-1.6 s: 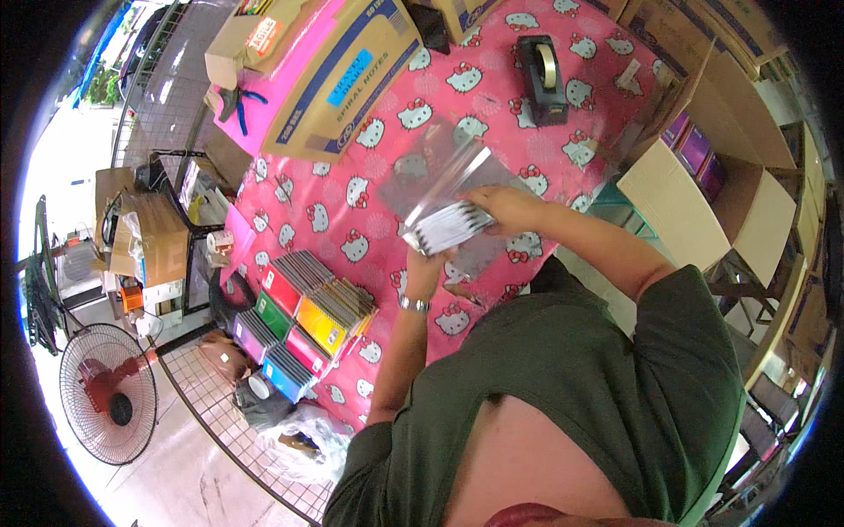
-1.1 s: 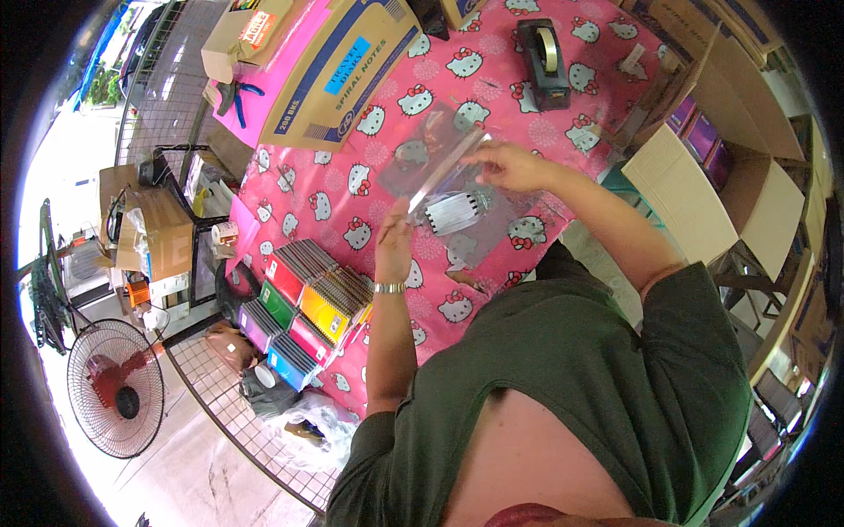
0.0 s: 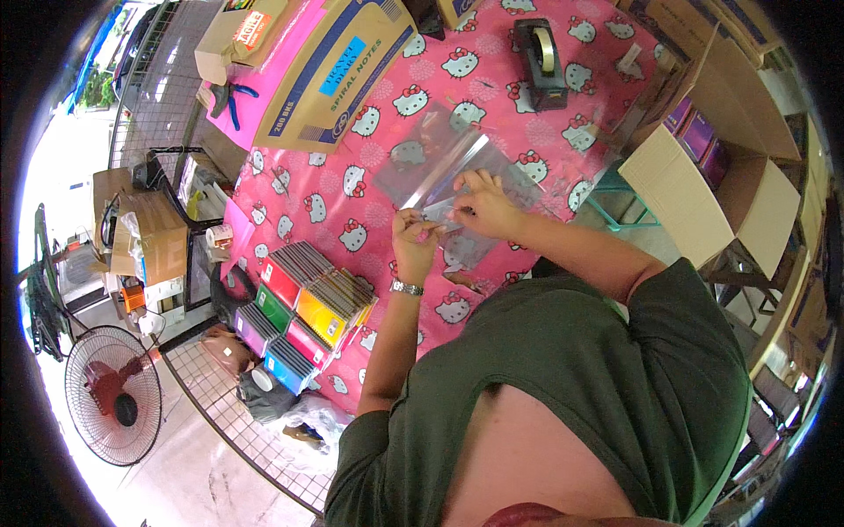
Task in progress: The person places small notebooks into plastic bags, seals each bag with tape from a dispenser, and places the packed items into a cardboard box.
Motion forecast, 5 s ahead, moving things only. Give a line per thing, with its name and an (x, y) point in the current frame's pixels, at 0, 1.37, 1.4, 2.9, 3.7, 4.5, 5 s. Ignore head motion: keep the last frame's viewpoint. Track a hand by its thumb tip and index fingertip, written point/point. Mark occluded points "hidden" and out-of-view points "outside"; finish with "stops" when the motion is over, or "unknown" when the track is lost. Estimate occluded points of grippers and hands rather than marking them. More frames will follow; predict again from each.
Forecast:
stack of small spiral notebooks: hidden hidden hidden hidden (261, 312) (249, 348) (339, 360)
green spiral notebook: hidden hidden hidden (268, 311) (272, 306) (241, 355) (333, 365)
red spiral notebook: (280, 282) (280, 282) (280, 282) (280, 282) (280, 282) (280, 282) (292, 333)
left hand: (440, 231)/(435, 222) (438, 222)/(434, 205) (437, 220)/(433, 202) (277, 352)/(275, 345) (263, 325)/(257, 320) (248, 368)/(245, 356) (324, 376)/(327, 353)
right hand: (458, 219)/(460, 210) (444, 206)/(450, 190) (449, 205)/(452, 191) (551, 101)/(547, 84) (269, 286)/(279, 275) (240, 330)/(238, 304) (285, 329)/(283, 303)

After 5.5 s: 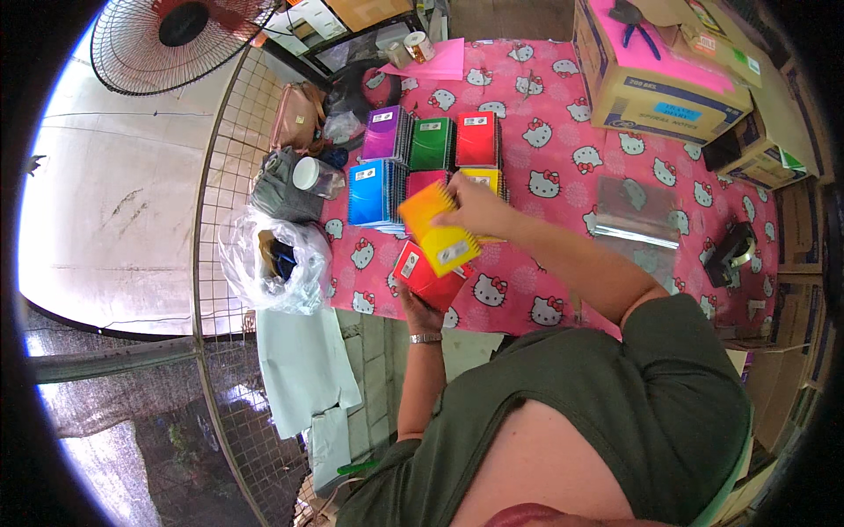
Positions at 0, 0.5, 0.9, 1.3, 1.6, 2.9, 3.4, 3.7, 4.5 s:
stack of small spiral notebooks: (431, 279) (417, 282) (422, 286) (444, 303) (442, 279) (623, 268) (630, 241) (622, 233) (625, 232)
red spiral notebook: (430, 279) (426, 260) (431, 256) hidden hidden hidden hidden hidden hidden
yellow spiral notebook: (439, 229) (412, 285) (435, 285) hidden hidden hidden hidden hidden hidden
pink spiral notebook: (426, 180) (418, 227) (411, 302) (444, 302) hidden hidden hidden hidden hidden
blue spiral notebook: (369, 192) (369, 192) (371, 191) (371, 186) (447, 268) hidden (631, 241) (622, 233) (625, 232)
clear plastic bag: (636, 248) (636, 248) (636, 248) (636, 248) (636, 248) (636, 248) (616, 272) (612, 265) (622, 267)
left hand: (408, 276)/(419, 260) (388, 284)/(406, 273) (361, 297)/(393, 272) (430, 300)/(437, 291) (422, 284)/(443, 266) (622, 282)/(627, 249) (593, 297)/(600, 283) stops
right hand: (438, 214)/(455, 188) (406, 222)/(396, 210) (381, 198)/(402, 167) (379, 188)/(399, 177) (456, 269)/(464, 237) (634, 287)/(664, 247) (657, 233)/(651, 250) (645, 225)/(639, 248) (628, 303)/(631, 296)

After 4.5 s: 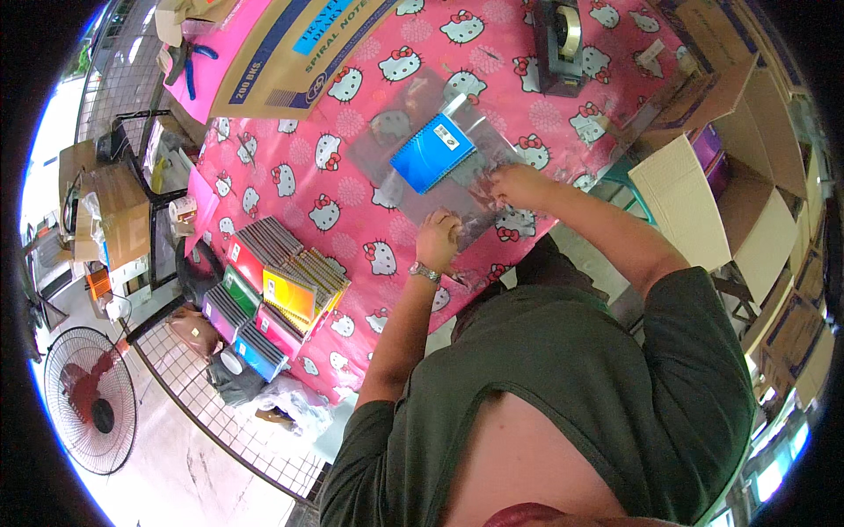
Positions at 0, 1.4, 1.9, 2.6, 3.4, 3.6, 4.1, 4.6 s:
stack of small spiral notebooks: (433, 153) (445, 154) (460, 157) (450, 162) (452, 150) (446, 149) (441, 154) (444, 164)
blue spiral notebook: (433, 153) (445, 154) (460, 157) (450, 162) (452, 150) (446, 146) (441, 154) (444, 164)
clear plastic bag: (462, 184) (460, 170) (464, 167) (451, 172) (461, 159) (458, 155) (449, 153) (443, 165)
left hand: (461, 231)/(458, 225) (484, 193)/(456, 167) (493, 198)/(466, 172) (420, 168)/(416, 153) (437, 169)/(434, 167) (439, 172)/(435, 170) (457, 183)/(433, 165) (461, 189)/(442, 171)
right hand: (503, 205)/(500, 195) (391, 140)/(422, 143) (406, 123)/(407, 119) (457, 153)/(434, 141) (456, 218)/(444, 183) (453, 210)/(441, 177) (579, 91)/(576, 93) (453, 166)/(450, 152)

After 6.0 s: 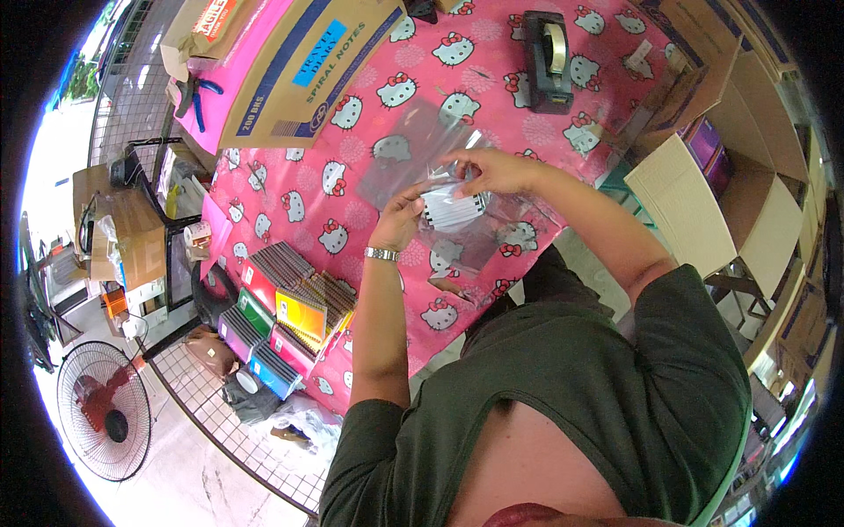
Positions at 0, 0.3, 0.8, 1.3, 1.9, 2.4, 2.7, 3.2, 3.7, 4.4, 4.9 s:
stack of small spiral notebooks: (452, 207) (455, 206) (455, 213) (452, 197) (458, 196) (455, 200) (413, 223) (431, 226) (438, 228) (428, 225) (431, 218)
clear plastic bag: (452, 198) (453, 198) (455, 211) (452, 197) (458, 196) (455, 200) (413, 223) (431, 226) (438, 228) (428, 225) (431, 218)
left hand: (421, 201)/(433, 184) (432, 197)/(434, 183) (444, 227)/(443, 213) (441, 209)/(432, 199) (438, 205)/(433, 188) (442, 217)/(426, 186) (454, 263)/(450, 250) (403, 232)/(402, 213) (420, 227)/(420, 205) (425, 245)/(423, 232) (426, 227)/(417, 215)
right hand: (459, 196)/(441, 170) (455, 195)/(446, 181) (471, 223)/(471, 209) (559, 79)/(563, 87) (448, 155)/(453, 155) (460, 175)/(461, 149) (442, 235)/(402, 190) (437, 214)/(428, 190) (444, 217)/(427, 205) (443, 236)/(445, 226) (565, 86)/(568, 90)

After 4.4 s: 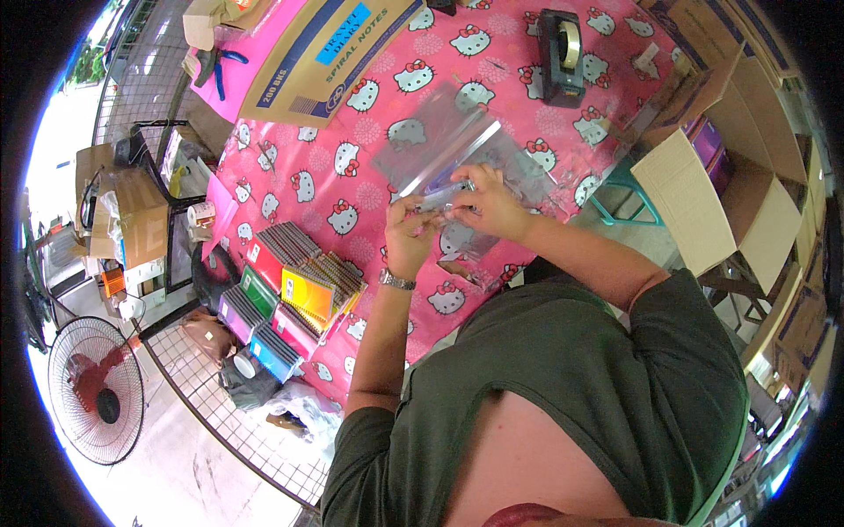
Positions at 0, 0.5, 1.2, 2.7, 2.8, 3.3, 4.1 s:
stack of small spiral notebooks: hidden hidden hidden hidden hidden (246, 307) (232, 320)
green spiral notebook: hidden hidden hidden (237, 317) (237, 317) (258, 299) (231, 331)
left hand: (438, 226)/(436, 212) (439, 208)/(430, 196) (429, 199)/(428, 189) (222, 331)/(219, 326) (221, 334)/(220, 329) (247, 314)/(246, 313) (215, 328)/(227, 311)
right hand: (457, 216)/(459, 207) (577, 82)/(579, 85) (431, 201)/(436, 173) (664, 77)/(663, 65) (563, 57)/(556, 41) (259, 267)/(261, 258) (216, 319)/(209, 313)

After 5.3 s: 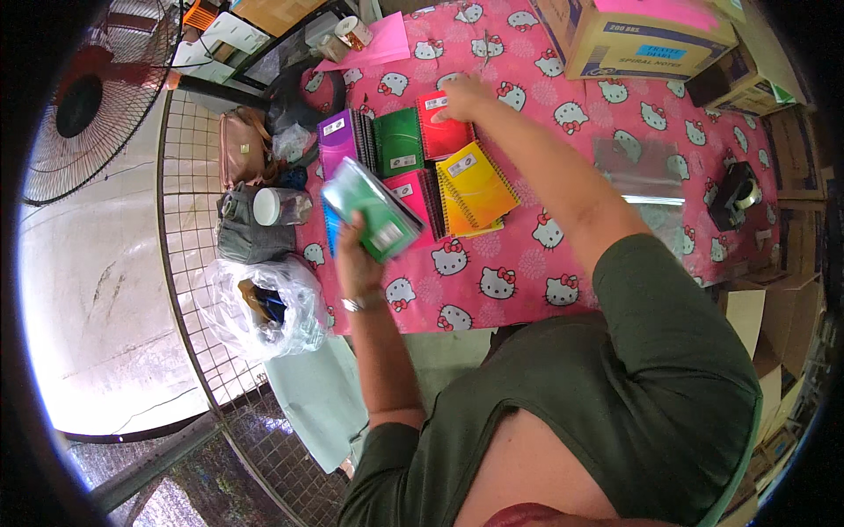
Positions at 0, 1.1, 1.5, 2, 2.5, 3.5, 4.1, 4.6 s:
stack of small spiral notebooks: (372, 211) (414, 285) (422, 301) (429, 318) (620, 225) (626, 224) (635, 199) (632, 199)
red spiral notebook: (444, 125) (412, 290) (419, 306) hidden hidden hidden hidden hidden
yellow spiral notebook: (476, 184) (402, 214) (396, 261) (425, 319) hidden hidden hidden hidden
blue spiral notebook: (331, 231) (331, 231) (331, 231) (383, 255) hidden hidden (647, 198) (644, 199)
left hand: (350, 211)/(354, 199) (405, 290)/(395, 277) (384, 312)/(401, 286) (401, 325)/(415, 301) (614, 252)/(607, 211) (619, 243)/(616, 209) (625, 254)/(630, 244) (605, 264)/(604, 253)
right hand: (427, 117)/(431, 83) (412, 203)/(426, 187) (391, 245)/(394, 209) (393, 258)/(398, 226) (631, 251)/(638, 201) (633, 242)/(650, 202) (660, 188)/(648, 205) (656, 190)/(641, 211)

